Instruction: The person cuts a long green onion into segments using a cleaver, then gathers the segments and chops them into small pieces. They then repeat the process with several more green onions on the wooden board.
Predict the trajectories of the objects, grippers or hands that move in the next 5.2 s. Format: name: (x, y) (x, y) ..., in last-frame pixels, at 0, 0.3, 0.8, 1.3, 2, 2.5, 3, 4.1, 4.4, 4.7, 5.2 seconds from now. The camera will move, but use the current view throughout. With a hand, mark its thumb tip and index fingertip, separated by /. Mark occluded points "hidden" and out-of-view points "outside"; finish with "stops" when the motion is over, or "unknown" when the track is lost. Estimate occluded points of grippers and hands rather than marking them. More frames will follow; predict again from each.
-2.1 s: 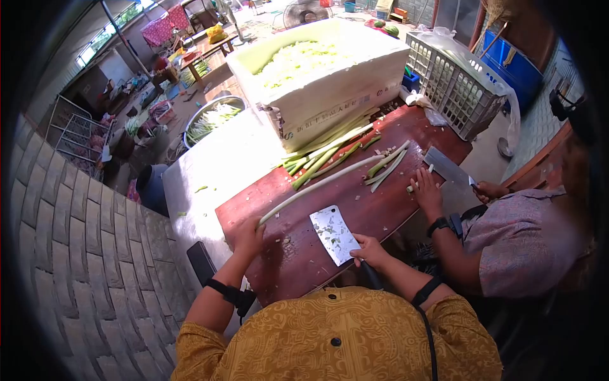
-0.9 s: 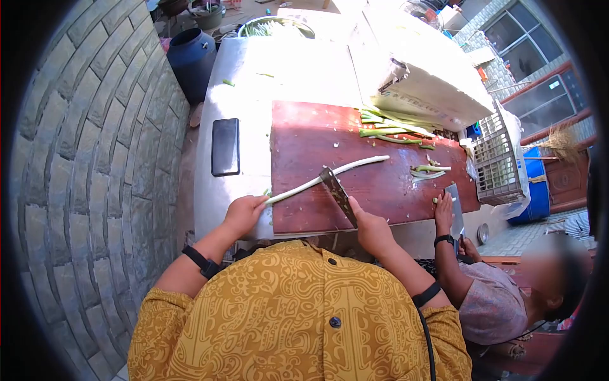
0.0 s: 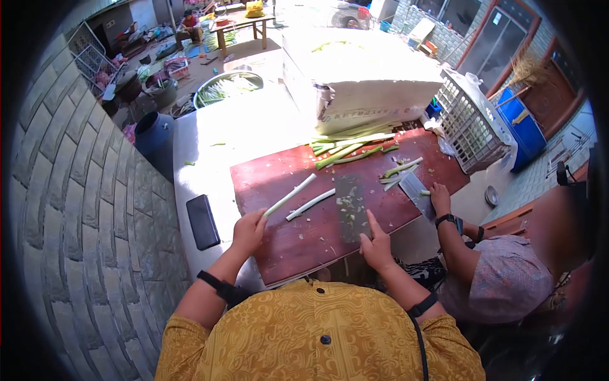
steel cleaver with dark handle: (351, 210) (383, 225) (387, 222) (378, 217) (348, 215) (352, 212) (348, 212) (331, 201) (327, 202) (334, 213) (318, 203)
long green onion: (287, 198) (318, 187) (318, 196) (322, 196) (300, 210) (296, 212) stops
left hand: (265, 216)/(266, 209) (305, 196)/(306, 191) (299, 202)/(300, 197) (305, 209)/(310, 198) (288, 223)/(287, 209) (302, 213)/(302, 206) stops
right hand: (363, 235)/(369, 209) (390, 253)/(399, 229) (395, 249)/(401, 226) (386, 241)/(392, 219) (359, 235)/(361, 214) (362, 232)/(366, 210) (363, 229)/(362, 206) (347, 217)/(345, 195) (341, 218)/(340, 195) (350, 228)/(347, 205) (332, 219)/(331, 197)

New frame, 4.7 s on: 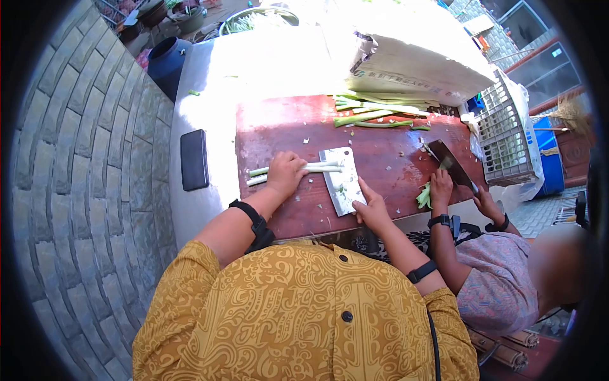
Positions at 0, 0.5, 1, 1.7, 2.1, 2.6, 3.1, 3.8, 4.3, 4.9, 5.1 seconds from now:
steel cleaver with dark handle: (342, 181) (327, 164) (328, 166) (335, 183) (324, 168) (316, 173) (295, 166) (284, 152) (247, 180) (286, 194) (282, 186)
long green onion: (295, 170) (294, 171) (288, 173) (288, 181) (280, 173) (275, 178) (278, 177) (301, 174) (304, 170) (308, 173) (308, 173)
left hand: (304, 171)/(303, 164) (306, 173)/(305, 165) (263, 184)/(263, 172) (263, 182)/(263, 173) (264, 182)/(264, 175) (264, 181)/(263, 176) (264, 182)/(263, 176) (335, 183)/(332, 143) (340, 174)/(336, 147) (339, 159)/(336, 127) (269, 84)/(272, 76)
right hand: (355, 203)/(359, 176) (338, 187)/(344, 162) (338, 188)/(342, 168) (352, 216)/(354, 193) (341, 199)/(343, 178) (338, 203)/(338, 180) (314, 195)/(317, 173) (310, 210)/(310, 184) (278, 219)/(275, 196) (303, 215)/(297, 192) (320, 216)/(312, 192)

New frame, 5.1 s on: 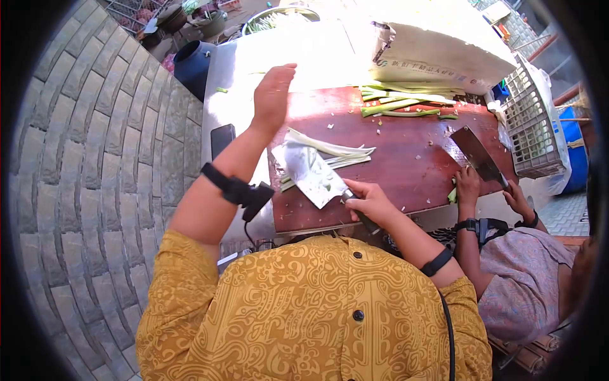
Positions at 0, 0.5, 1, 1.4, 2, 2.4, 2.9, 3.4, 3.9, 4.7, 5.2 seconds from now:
steel cleaver with dark handle: (310, 174) (321, 181) (385, 154) (384, 148) (336, 167) (322, 159) (306, 145) (330, 168) (326, 148) (365, 145) (395, 162)
long green onion: (330, 158) (330, 158) (337, 155) (324, 159) (315, 164) (308, 162) (318, 160) (319, 152) (320, 155) (327, 145) (362, 158)
left hand: (291, 74)/(293, 67) (260, 97)/(261, 94) (328, 141)/(335, 135) (317, 168)/(318, 147) (310, 177)/(310, 164) (310, 173)/(310, 168) (309, 177)/(312, 173) (291, 160)/(290, 154) (301, 173)/(299, 161) (303, 130)/(300, 121) (356, 175)/(361, 145)
right hand: (348, 204)/(341, 180) (372, 211)/(357, 187) (405, 202)/(405, 178) (401, 194)/(404, 170) (372, 214)/(365, 182) (353, 201)/(343, 173) (340, 184)/(327, 158) (367, 212)/(354, 180) (358, 191)/(350, 160) (385, 195)/(391, 162) (405, 206)/(413, 179)

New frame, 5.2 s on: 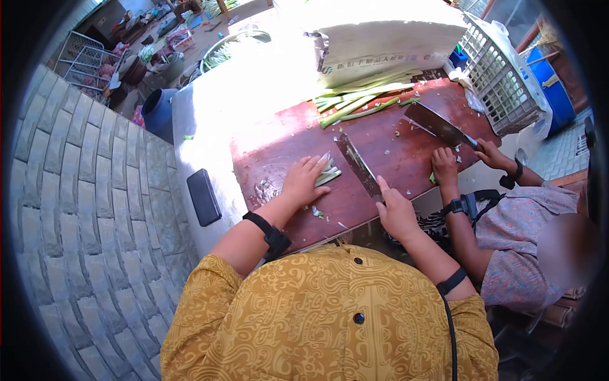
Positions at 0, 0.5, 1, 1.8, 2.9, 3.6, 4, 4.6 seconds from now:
steel cleaver with dark handle: (359, 167) (345, 170) (325, 177) (334, 177) (340, 182) (330, 190) (326, 187) (322, 157)
long green onion: (322, 174) (314, 173) (309, 180) stops
left hand: (327, 189)/(324, 158) (313, 186)/(308, 170) (306, 191)/(302, 172) (309, 190)/(309, 179) (309, 193)/(310, 186) stops
right hand: (381, 206)/(381, 178) (369, 194)/(362, 173) (353, 202)/(344, 178) (366, 204)/(349, 172) (376, 204)/(357, 176) (361, 218)/(344, 187) (356, 217)/(339, 182) (341, 185)/(337, 153)

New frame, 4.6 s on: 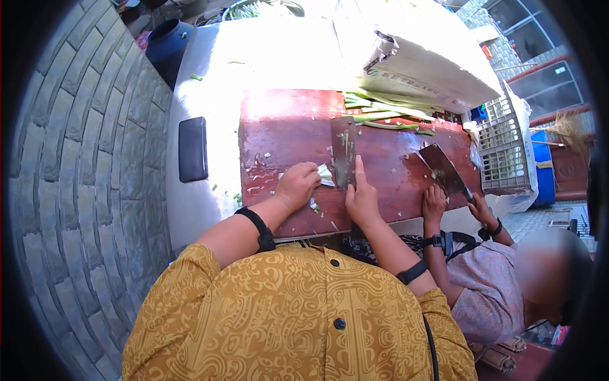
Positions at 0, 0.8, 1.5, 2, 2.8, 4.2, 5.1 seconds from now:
steel cleaver with dark handle: (344, 153) (324, 163) (332, 183) (336, 153) (326, 153) (324, 157) (322, 157)
long green onion: (323, 175) (318, 174) (319, 176) (320, 175) (317, 179) (308, 182) (308, 183)
left hand: (318, 183)/(316, 179) (317, 181)/(315, 179) (317, 180)/(315, 178) (316, 179)/(314, 176) (315, 182)/(314, 180) (306, 189)/(304, 187) (307, 190)/(304, 186)
right hand: (351, 187)/(361, 156) (340, 199)/(339, 162) (353, 217)/(349, 181) (346, 187)/(353, 153) (335, 188)/(343, 154) (333, 189)/(341, 156) (331, 190)/(337, 156)

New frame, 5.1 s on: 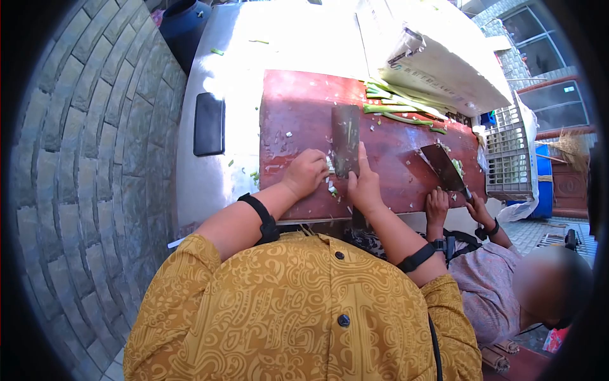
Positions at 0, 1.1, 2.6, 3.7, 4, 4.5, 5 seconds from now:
steel cleaver with dark handle: (345, 141) (340, 136) (323, 164) (315, 157) (336, 145) (317, 167) (306, 149)
long green onion: (329, 166) (324, 166) (337, 157) (337, 155) (319, 173) (337, 158) (335, 156)
left hand: (327, 173)/(325, 168) (318, 172)/(318, 170) (314, 176)/(312, 172) (313, 175)/(313, 171) (313, 178)/(313, 171) (305, 177)/(304, 170) (305, 176)/(304, 173)
right hand: (351, 174)/(362, 141) (349, 171)/(358, 137) (345, 200)/(339, 162) (336, 192)/(332, 155) (339, 177)/(352, 146) (340, 202)/(335, 164) (326, 184)/(326, 148)

